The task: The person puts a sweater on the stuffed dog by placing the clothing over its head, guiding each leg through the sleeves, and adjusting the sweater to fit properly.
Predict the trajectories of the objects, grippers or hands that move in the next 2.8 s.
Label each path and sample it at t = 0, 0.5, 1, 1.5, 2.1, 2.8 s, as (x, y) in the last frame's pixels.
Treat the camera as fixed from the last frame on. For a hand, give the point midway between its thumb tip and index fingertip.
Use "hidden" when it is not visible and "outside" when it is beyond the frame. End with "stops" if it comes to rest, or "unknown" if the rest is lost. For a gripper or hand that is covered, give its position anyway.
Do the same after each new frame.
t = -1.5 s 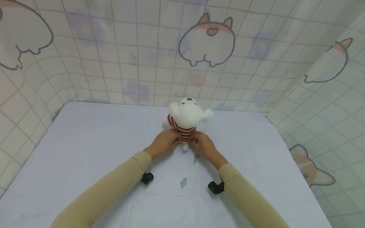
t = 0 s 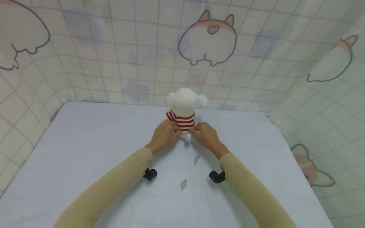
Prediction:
red and white striped sweater: (183, 122) (182, 118) (180, 117) (186, 115) (180, 117) hidden
left hand: (180, 132) (177, 127) (165, 123) (161, 117) (167, 112) unknown
right hand: (190, 130) (188, 122) (182, 116) (188, 114) (187, 119) unknown

